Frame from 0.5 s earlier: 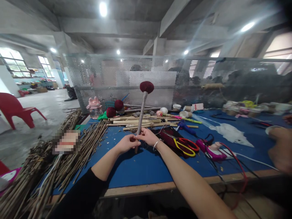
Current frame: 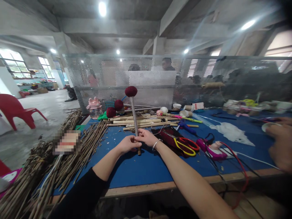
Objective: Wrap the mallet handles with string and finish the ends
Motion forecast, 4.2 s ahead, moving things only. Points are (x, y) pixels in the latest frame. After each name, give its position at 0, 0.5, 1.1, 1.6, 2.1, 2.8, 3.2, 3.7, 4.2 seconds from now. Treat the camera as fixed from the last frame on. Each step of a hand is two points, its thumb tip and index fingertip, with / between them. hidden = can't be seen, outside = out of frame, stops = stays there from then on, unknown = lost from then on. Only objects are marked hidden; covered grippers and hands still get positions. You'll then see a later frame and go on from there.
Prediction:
mallet with dark red head and string-wrapped handle: (135, 119) (137, 114) (144, 113) (149, 118) (145, 115) (146, 111) (145, 114) (138, 117) (137, 118)
left hand: (142, 145)/(139, 143) (142, 141)/(138, 139) (134, 132)/(136, 134) (134, 134)/(135, 132) (132, 132)/(133, 129) (139, 131)/(137, 136) (139, 138)/(136, 140) (141, 142)/(134, 142) (140, 141)/(138, 143)
right hand: (134, 139)/(135, 136) (135, 135)/(135, 133) (140, 135)/(136, 123) (139, 134)/(137, 134) (135, 133)/(134, 134) (138, 131)/(137, 130) (136, 133)/(136, 133) stops

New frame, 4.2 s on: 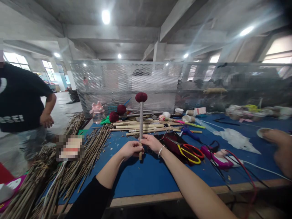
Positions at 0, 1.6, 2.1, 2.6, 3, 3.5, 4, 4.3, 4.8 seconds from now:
mallet with dark red head and string-wrapped handle: (141, 124) (144, 119) (143, 118) (142, 118) (140, 117) (140, 119) (143, 117) (145, 115) (139, 118)
left hand: (145, 147)/(142, 149) (139, 137)/(139, 138) (136, 137)/(138, 136) (135, 138)/(138, 138) (135, 135)/(135, 140) (137, 139)/(135, 139) (145, 140)/(143, 141) (145, 143)/(143, 144) (147, 146)/(145, 146)
right hand: (140, 141)/(139, 141) (142, 133)/(141, 129) (137, 138)/(139, 141) (139, 138)/(141, 141) (136, 140)/(136, 141) (137, 137)/(137, 138) (141, 137)/(140, 136) (140, 140)/(140, 139) (141, 139)/(140, 139)

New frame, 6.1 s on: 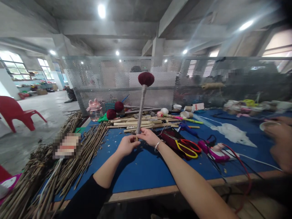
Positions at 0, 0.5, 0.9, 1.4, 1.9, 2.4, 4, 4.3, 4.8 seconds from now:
mallet with dark red head and string-wrapped handle: (141, 111) (141, 112) (138, 119) (139, 116) (136, 119) (133, 119) (134, 117) (137, 116) (135, 119)
left hand: (142, 143)/(140, 142) (144, 145)/(140, 145) (143, 143)/(139, 142) (144, 144)/(140, 142) (144, 142)/(142, 142) (143, 143)/(140, 143) (129, 134)/(132, 138) (131, 134)/(133, 139) (129, 131)/(133, 138)
right hand: (136, 136)/(136, 133) (137, 138)/(137, 136) (136, 137)/(137, 137) (136, 138)/(136, 136) (137, 138)/(137, 138) (136, 137)/(136, 137) (138, 127)/(139, 124) (132, 131)/(134, 133) (132, 134)/(131, 136)

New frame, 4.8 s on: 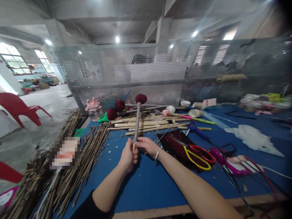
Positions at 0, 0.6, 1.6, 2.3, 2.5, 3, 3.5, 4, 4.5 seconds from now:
mallet with dark red head and string-wrapped handle: (137, 123) (141, 129) (136, 135) (138, 127) (143, 122) (141, 127) (140, 127) (137, 129) (137, 126)
left hand: (131, 138)/(135, 146) (138, 133)/(138, 136) (140, 141)/(139, 136) (143, 144)/(140, 136) (148, 155)/(142, 155) (150, 157)/(147, 156) (148, 155)/(140, 153) (148, 153)/(143, 154) (149, 152)/(146, 152)
right hand: (134, 143)/(133, 144) (137, 148)/(139, 148) (135, 156)/(134, 155) (137, 152)/(137, 148) (138, 147)/(140, 144) (139, 149)/(140, 146) (137, 151)/(139, 147) (139, 147)/(140, 146) (141, 145)/(139, 144)

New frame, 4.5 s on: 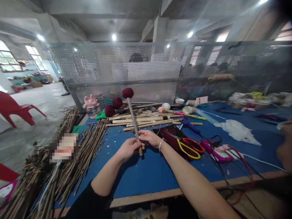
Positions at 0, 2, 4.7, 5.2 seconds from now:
mallet with dark red head and string-wrapped handle: (134, 120) (122, 109) (106, 103) (125, 105)
ball of grey string: hidden (141, 127) (168, 110) (147, 110)
left hand: (145, 144)/(142, 144) (126, 128)/(127, 133) (113, 126)/(116, 132) (124, 129)/(126, 136)
right hand: (138, 138)/(136, 137) (144, 133)/(141, 120) (168, 104)/(165, 106) (133, 120)/(131, 120)

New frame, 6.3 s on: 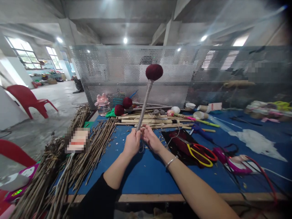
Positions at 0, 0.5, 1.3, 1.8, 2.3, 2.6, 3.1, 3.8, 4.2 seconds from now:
mallet with dark red head and string-wrapped handle: (144, 108) (144, 108) (144, 113) (154, 116) (150, 112) (144, 115) (156, 111) (152, 113) (145, 113)
left hand: (139, 131)/(141, 134) (139, 130)/(139, 137) (143, 133)/(143, 139) (150, 134)/(149, 143) (145, 134)/(144, 139) (150, 142)/(143, 140) (152, 141)/(148, 138) (155, 146)/(151, 144) (153, 141)/(151, 141)
right hand: (144, 130)/(142, 127) (141, 134)/(142, 138) (143, 133)/(141, 132) (148, 131)/(146, 132) (145, 135)/(146, 136) (143, 135)/(144, 136) (147, 136)/(147, 135) (146, 137)/(148, 136) (148, 134)/(150, 134)

